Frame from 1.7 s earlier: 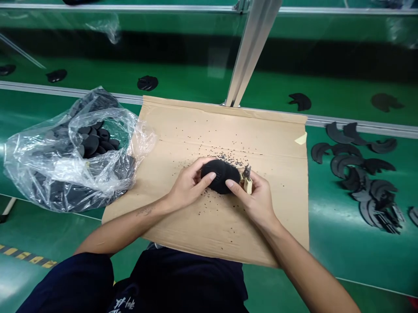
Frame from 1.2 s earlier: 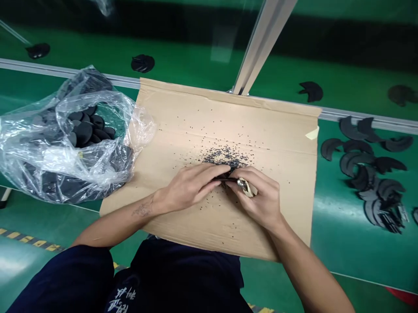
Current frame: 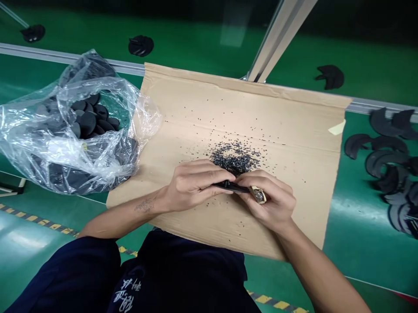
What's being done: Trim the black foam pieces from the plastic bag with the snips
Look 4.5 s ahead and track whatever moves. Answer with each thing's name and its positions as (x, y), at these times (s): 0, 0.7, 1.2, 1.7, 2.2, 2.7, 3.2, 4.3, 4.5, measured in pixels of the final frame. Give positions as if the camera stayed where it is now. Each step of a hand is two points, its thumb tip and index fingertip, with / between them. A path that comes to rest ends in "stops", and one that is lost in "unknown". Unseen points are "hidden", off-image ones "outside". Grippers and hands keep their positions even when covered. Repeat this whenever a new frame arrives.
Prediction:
snips with cream handles: (258, 195) (266, 200) (263, 211) (258, 207) (243, 182) (244, 187) (248, 173) (250, 182) (248, 185)
black foam disc: (225, 185) (226, 186) (219, 208) (219, 185) (220, 183) (220, 187) (217, 170) (221, 182) (223, 186)
stack of black foam crescents: (239, 188) (233, 186) (224, 208) (226, 186) (227, 184) (226, 187) (224, 170) (230, 186) (232, 191)
left hand: (234, 189)/(243, 179) (230, 179)/(239, 179) (235, 196)/(234, 200) (232, 189)/(240, 181) (231, 190)/(240, 176) (232, 194)/(240, 179) (231, 178)/(237, 168) (226, 180)/(238, 174) (228, 187)/(240, 179)
right hand: (235, 187)/(236, 185) (241, 188)/(241, 187) (236, 199)/(237, 199) (241, 189)/(241, 186) (240, 176)/(237, 173) (244, 180)/(238, 180) (254, 169)/(247, 166) (250, 175)/(243, 171) (247, 177)/(240, 175)

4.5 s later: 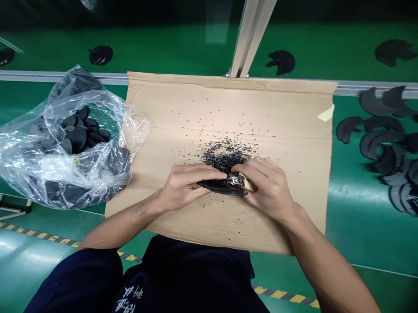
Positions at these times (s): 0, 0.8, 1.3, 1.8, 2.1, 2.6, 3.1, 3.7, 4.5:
snips with cream handles: (240, 182) (239, 186) (244, 168) (253, 158) (248, 162) (256, 163) (261, 153) (264, 157) (253, 163)
black foam disc: (217, 185) (219, 192) (153, 60) (133, 56) stops
stack of black foam crescents: (226, 189) (228, 194) (157, 58) (131, 54) stops
stack of black foam crescents: (282, 61) (282, 61) (282, 61) (282, 61) (277, 59) (191, 103) (233, 157) (233, 165) (231, 168)
black foam disc: hidden hidden hidden hidden hidden hidden (91, 131) (156, 149) (212, 166)
left hand: (218, 186)/(228, 177) (220, 190)/(229, 182) (155, 64)/(161, 59) (228, 47)/(224, 51) (262, 58)/(255, 58) (176, 102)/(171, 107) (97, 131)/(99, 133) (153, 146)/(151, 141) (211, 160)/(198, 159)
right hand: (238, 173)/(231, 172) (232, 175)/(232, 179) (246, 167)/(243, 155) (263, 165)/(246, 150) (263, 165)/(250, 148) (250, 161)/(250, 134) (237, 149)/(243, 148) (239, 156)/(247, 159) (231, 162)/(242, 167)

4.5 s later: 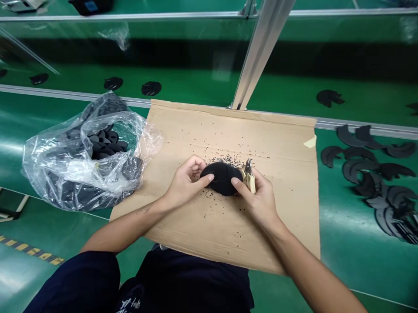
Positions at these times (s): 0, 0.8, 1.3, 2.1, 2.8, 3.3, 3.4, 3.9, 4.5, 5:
snips with cream handles: (250, 177) (244, 179) (245, 179) (239, 194) (237, 196) (236, 196) (236, 196) (236, 192) (239, 194) (242, 200)
stack of black foam crescents: (231, 180) (227, 185) (225, 184) (221, 188) (220, 192) (220, 194) (219, 194) (216, 194) (211, 202) (216, 190)
black foam disc: (215, 177) (211, 180) (212, 181) (210, 185) (210, 189) (210, 191) (208, 191) (206, 195) (208, 204) (211, 190)
left hand: (215, 171)/(203, 170) (215, 177)/(216, 160) (215, 179)/(223, 160) (219, 193)/(221, 178) (215, 191)/(223, 182) (213, 191)/(224, 183) (213, 193)/(223, 185) (211, 187)/(219, 188) (217, 194)/(219, 194) (215, 199)/(226, 189)
right hand: (231, 174)/(240, 180) (228, 176)/(235, 181) (227, 179)/(236, 184) (225, 189)/(224, 189) (221, 193)/(221, 192) (222, 193)/(221, 192) (222, 193)/(221, 193) (217, 196)/(221, 191) (221, 197)/(225, 193) (224, 194)/(225, 193)

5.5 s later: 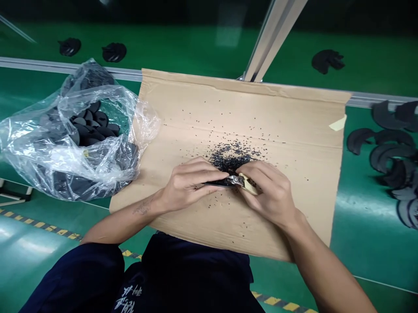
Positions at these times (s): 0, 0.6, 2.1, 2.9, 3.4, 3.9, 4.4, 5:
snips with cream handles: (242, 181) (241, 183) (245, 179) (247, 173) (249, 167) (249, 172) (258, 172) (288, 167)
stack of black foam crescents: (221, 182) (221, 183) (230, 185) (225, 184) (191, 69) (161, 50) stops
black foam disc: (216, 182) (215, 183) (222, 182) (217, 182) (187, 68) (160, 51) stops
stack of black foam crescents: (327, 60) (327, 60) (327, 60) (327, 60) (327, 60) (327, 60) (380, 20) hidden
left hand: (223, 187)/(234, 174) (225, 191)/(235, 177) (217, 179)/(234, 173) (220, 186)/(234, 174) (189, 59)/(194, 67) (260, 45)/(250, 49) (301, 64)/(301, 54) (234, 81)/(219, 82)
right hand: (237, 176)/(235, 174) (242, 173)/(240, 177) (245, 172)/(239, 167) (254, 168)/(246, 165) (261, 166)/(252, 158) (255, 173)/(253, 166) (267, 171)/(260, 160) (272, 160)/(261, 148)

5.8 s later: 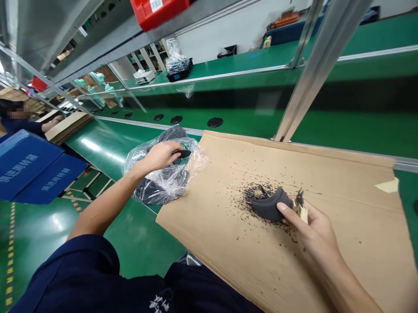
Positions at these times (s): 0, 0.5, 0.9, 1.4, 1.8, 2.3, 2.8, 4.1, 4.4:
snips with cream handles: (301, 207) (297, 213) (287, 215) (283, 218) (283, 220) (284, 234) (282, 234) (280, 232) (286, 234)
stack of black foam crescents: (271, 206) (271, 212) (263, 213) (267, 214) (266, 213) (263, 218) (261, 219) (249, 232) (256, 222)
black foam disc: (182, 154) (252, 192) (245, 192) (252, 207) (252, 207) (251, 212) (250, 213) (248, 231) (248, 221)
left hand: (181, 155)/(183, 156) (249, 193)/(250, 184) (248, 191)/(238, 188) (252, 205)/(250, 195) (253, 209)/(259, 200) (256, 216)/(264, 205) (253, 216)/(262, 208) (258, 227)/(256, 227) (254, 216)/(263, 221)
right hand: (275, 201)/(274, 195) (274, 205)/(276, 209) (265, 206)/(273, 214) (263, 209)/(270, 216) (263, 213)/(266, 209) (266, 221)/(263, 216) (264, 223)/(261, 218) (258, 227)/(258, 221) (262, 222)/(262, 220)

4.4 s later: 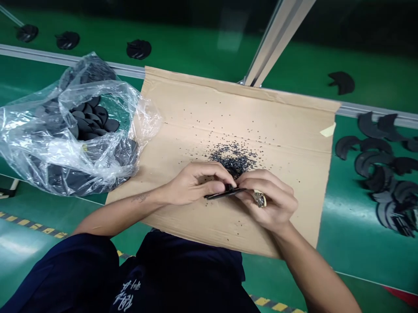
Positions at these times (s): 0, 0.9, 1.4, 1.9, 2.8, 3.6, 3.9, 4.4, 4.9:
snips with cream handles: (260, 198) (241, 182) (243, 181) (253, 173) (253, 173) (242, 177) (242, 180) (241, 178) (256, 169)
stack of black foam crescents: (229, 191) (224, 181) (223, 181) (216, 159) (224, 173) (227, 184) (227, 185) (227, 181) (218, 155)
black foam disc: (220, 193) (218, 181) (215, 181) (209, 160) (214, 169) (219, 180) (219, 181) (218, 177) (209, 152)
left hand: (228, 191)/(236, 188) (226, 189)/(237, 176) (226, 187)/(235, 176) (218, 165)/(216, 152) (209, 165)/(227, 160) (214, 171)/(234, 170) (216, 172)/(235, 171) (215, 175)/(231, 170) (210, 152)/(222, 149)
right hand: (235, 188)/(235, 187) (238, 175)/(234, 172) (243, 171)/(241, 173) (244, 172)/(250, 156) (244, 175)/(245, 153) (241, 176)/(240, 161) (241, 178)/(241, 163) (244, 178)/(241, 168) (255, 168)/(256, 156)

